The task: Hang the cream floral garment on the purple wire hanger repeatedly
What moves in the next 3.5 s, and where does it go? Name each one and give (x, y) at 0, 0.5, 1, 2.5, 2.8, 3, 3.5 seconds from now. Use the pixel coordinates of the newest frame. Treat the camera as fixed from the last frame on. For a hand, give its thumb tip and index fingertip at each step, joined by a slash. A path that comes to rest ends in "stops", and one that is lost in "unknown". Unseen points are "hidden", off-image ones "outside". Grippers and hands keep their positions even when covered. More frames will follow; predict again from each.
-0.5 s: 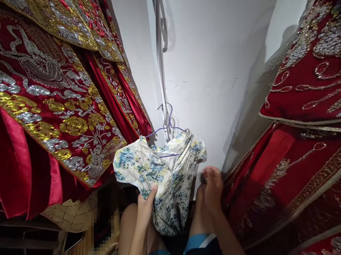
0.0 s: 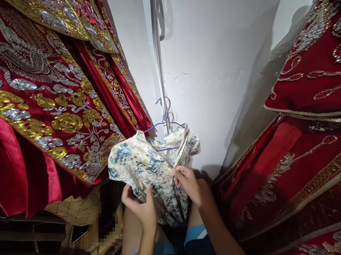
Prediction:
cream floral garment: (159, 174) (170, 164) (173, 167) (184, 205) (184, 206) (179, 186) (174, 184)
left hand: (153, 183)/(135, 182) (175, 176)/(177, 181) (165, 150)/(166, 141) (183, 181)/(186, 184) (184, 188)/(191, 187) (167, 167)/(173, 153) (153, 179)/(147, 186)
right hand: (172, 169)/(174, 178) (176, 143)/(176, 149) (173, 136)/(173, 142) (190, 161)/(180, 182) unknown

